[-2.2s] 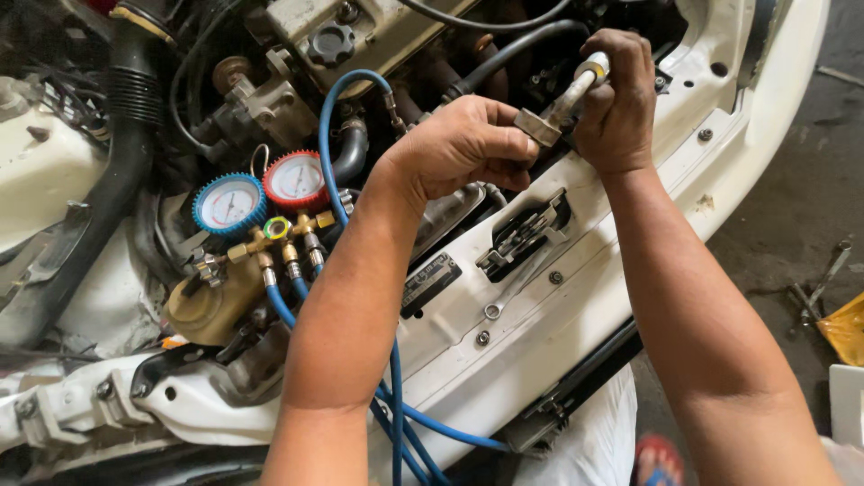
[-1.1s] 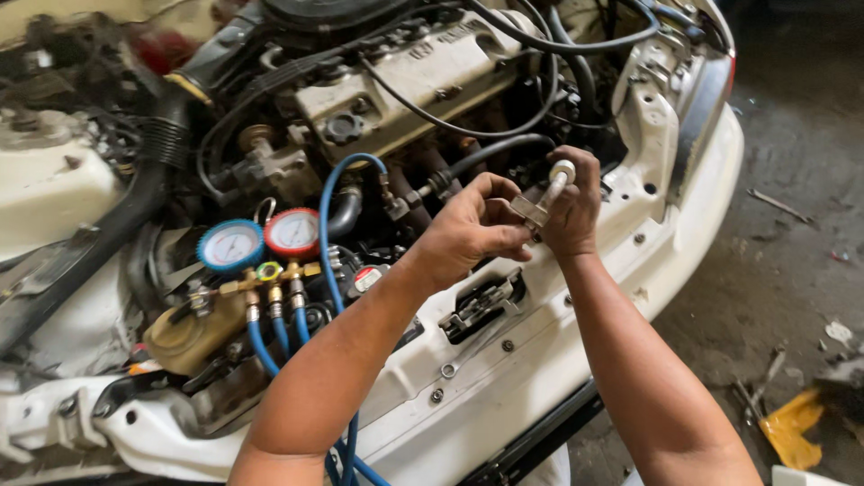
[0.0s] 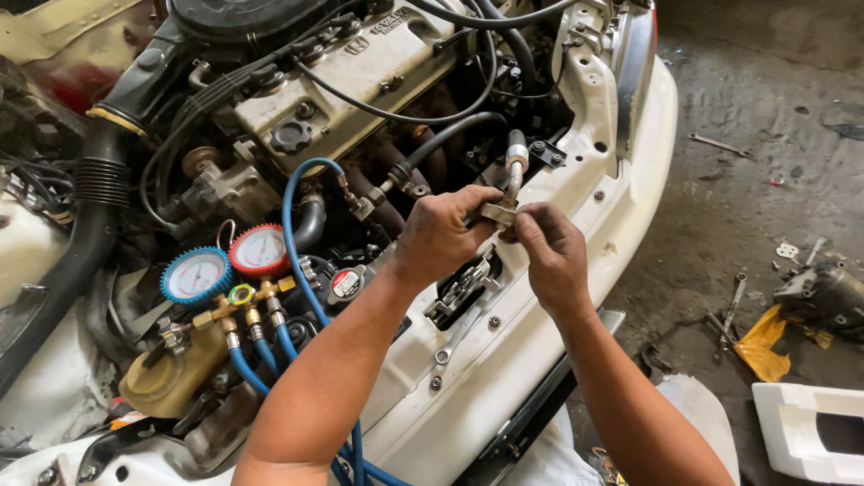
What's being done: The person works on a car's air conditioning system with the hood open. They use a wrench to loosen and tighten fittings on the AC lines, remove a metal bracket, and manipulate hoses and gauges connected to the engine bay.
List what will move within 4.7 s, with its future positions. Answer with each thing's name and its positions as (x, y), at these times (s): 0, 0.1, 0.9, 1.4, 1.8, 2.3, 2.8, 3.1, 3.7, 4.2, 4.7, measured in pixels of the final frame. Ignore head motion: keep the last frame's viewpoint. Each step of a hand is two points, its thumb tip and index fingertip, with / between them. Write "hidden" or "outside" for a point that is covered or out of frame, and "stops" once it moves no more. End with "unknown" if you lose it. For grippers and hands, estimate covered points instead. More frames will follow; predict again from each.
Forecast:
black AC hose with metal elbow fitting: (517, 154) (516, 153) (500, 140) (503, 141) (503, 136) (502, 132) (462, 107) (443, 106) (446, 102) (459, 96) (459, 101)
left hand: (496, 220)/(501, 192) (496, 217)/(500, 190) (473, 194)/(478, 167) (472, 194)/(480, 170) (472, 192)/(481, 163) (470, 196)/(473, 147) (403, 148)/(387, 127) (379, 140)/(375, 144) (383, 129)/(374, 129) (400, 121)/(393, 127) (408, 127)/(396, 125)
right hand: (523, 217)/(515, 214) (523, 222)/(512, 213) (566, 212)/(558, 210) (534, 284)/(533, 276) (516, 319)/(514, 305) (542, 157)/(543, 148) (546, 147)/(541, 142) (544, 146)/(540, 142) (549, 142)/(544, 138) (552, 137)/(549, 131) (555, 138)/(551, 129)

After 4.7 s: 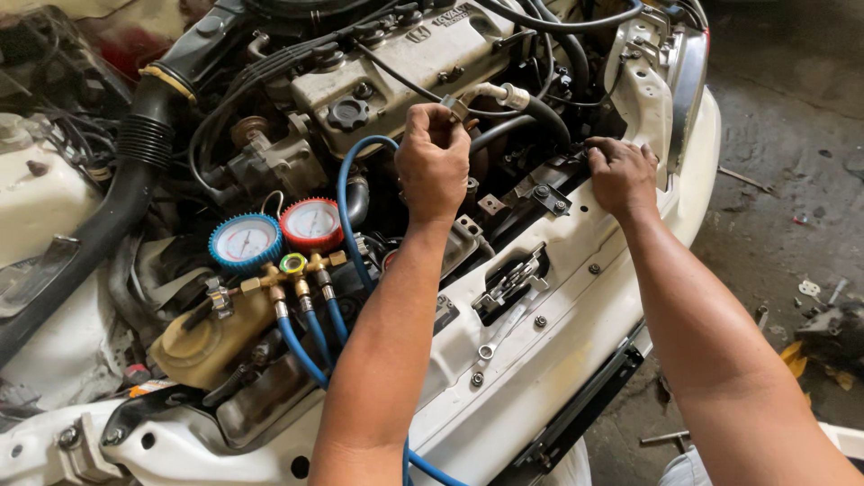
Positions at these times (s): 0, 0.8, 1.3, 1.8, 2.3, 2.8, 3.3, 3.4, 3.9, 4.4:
left hand: (459, 119)/(448, 115) (436, 122)/(432, 120) (441, 127)/(436, 127) (447, 124)/(439, 121) stops
right hand: (594, 149)/(589, 141) (628, 208)/(644, 185) outside outside outside outside outside outside outside outside

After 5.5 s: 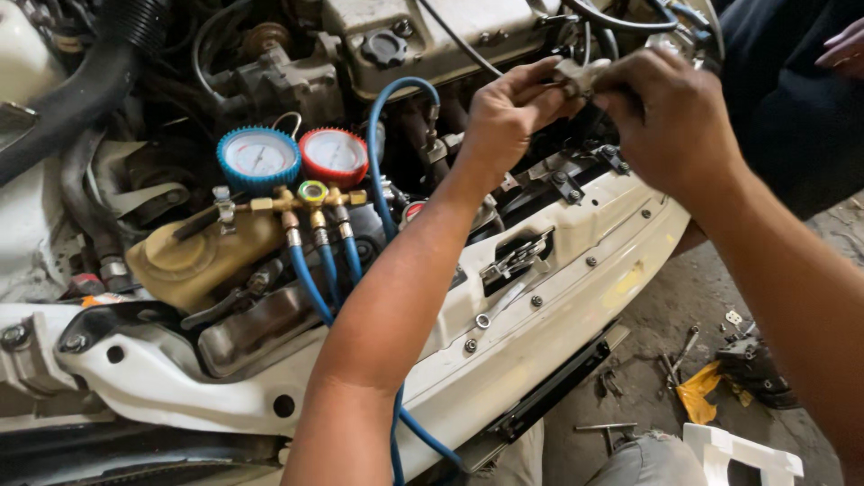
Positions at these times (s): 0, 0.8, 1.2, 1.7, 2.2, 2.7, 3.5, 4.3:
black AC hose with metal elbow fitting: (624, 68) (610, 75) (607, 77) (608, 81) (579, 84) (581, 85) (594, 88) (543, 129)
left hand: (560, 93)/(562, 60) (591, 114)/(583, 70) (587, 116)/(586, 77) (577, 110)/(579, 84) (563, 103)/(567, 79) (564, 97)/(567, 76) (543, 110)/(543, 86) (493, 148)/(494, 134)
right hand: (603, 95)/(608, 91) (593, 96)/(602, 57) (592, 98)/(601, 71) (583, 100)/(593, 71) (585, 111)/(578, 72) (587, 117)/(588, 72) (554, 129)/(568, 71) (545, 145)/(528, 110)

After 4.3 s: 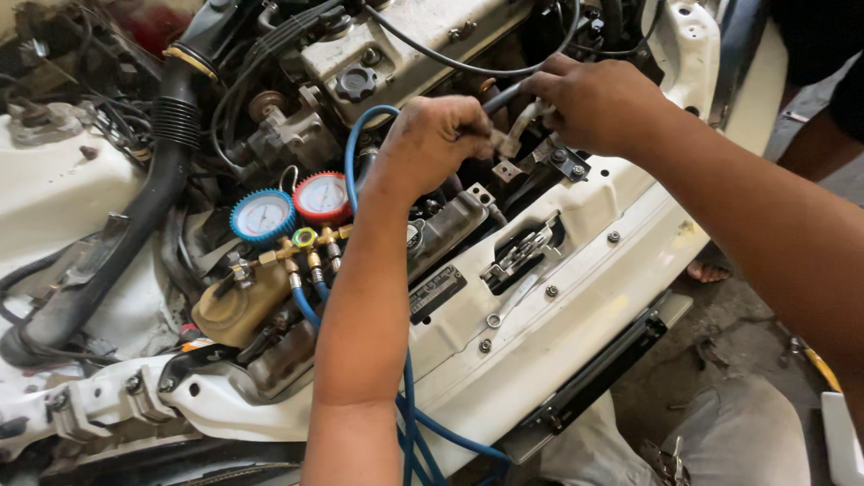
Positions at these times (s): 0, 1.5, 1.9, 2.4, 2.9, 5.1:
black AC hose with metal elbow fitting: (543, 105) (507, 148) (509, 154) (505, 157) (503, 160) (383, 165)
left hand: (489, 141)/(486, 128) (459, 198)/(469, 187) (457, 199)/(468, 190) (461, 199)/(468, 181) (462, 199)/(466, 188) (366, 219)/(362, 210)
right hand: (554, 118)/(528, 87) (527, 145)/(508, 131) (526, 148)/(510, 130) (518, 151)/(508, 133) (521, 154)/(497, 118) (697, 356)/(685, 358)

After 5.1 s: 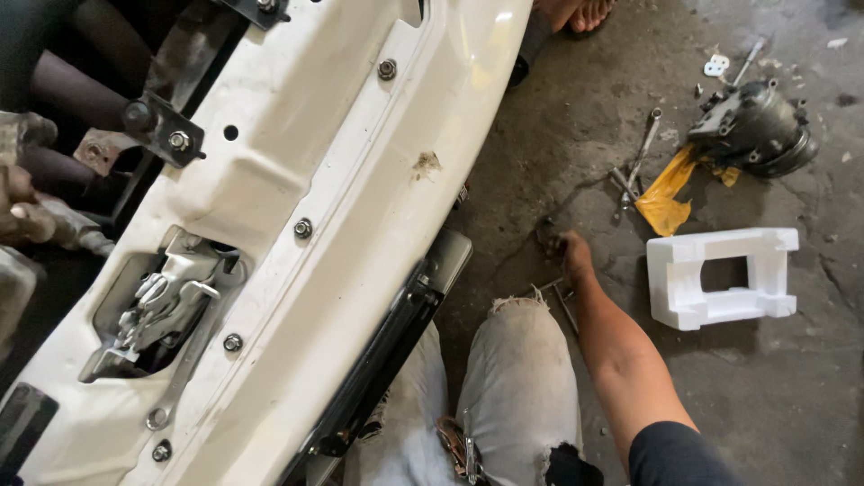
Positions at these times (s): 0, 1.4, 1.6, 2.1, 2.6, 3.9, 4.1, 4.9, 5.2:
black AC hose with metal elbow fitting: (20, 135) (238, 57) (253, 61) (265, 86) (233, 94) (234, 116) (226, 117) (234, 113) (232, 112)
small dark metal bracket: (549, 239) outside outside (90, 15) (99, 28) hidden hidden hidden hidden
left hand: (61, 221)/(63, 201) (219, 147)/(222, 127) (228, 152)/(234, 131) (231, 174)/(235, 153) (151, 88)/(175, 101) (228, 152)/(228, 170) (221, 154)/(221, 165) (237, 163)/(236, 179) (230, 151)/(233, 178)
right hand: (556, 221)/(547, 224) outside outside (116, 74)/(141, 69) (119, 76)/(134, 74) (194, 57)/(169, 38) (190, 64)/(161, 42) (195, 52)/(171, 33) (194, 50)/(168, 29)

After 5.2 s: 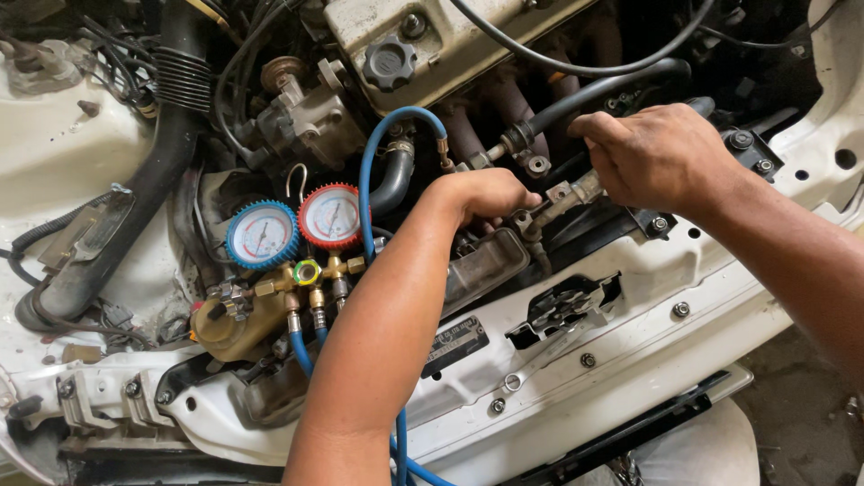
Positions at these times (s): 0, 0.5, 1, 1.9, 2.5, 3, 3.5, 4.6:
black AC hose with metal elbow fitting: (589, 186) (577, 195) (598, 183) (608, 167) (607, 166) (608, 168) (613, 174) (601, 171)
left hand: (535, 200)/(519, 217) (538, 196)/(529, 212) (534, 210)/(529, 215) (527, 202)/(525, 212) (523, 208)/(523, 215) (527, 205)/(520, 214) (539, 188)/(540, 197) (526, 204)/(536, 205)
right hand: (596, 141)/(584, 121) (563, 159)/(577, 152) (551, 203)/(545, 206) (529, 216)/(547, 202) (523, 216)/(541, 201) (532, 213)/(550, 208) (543, 215)/(562, 206) (525, 214)/(546, 207)

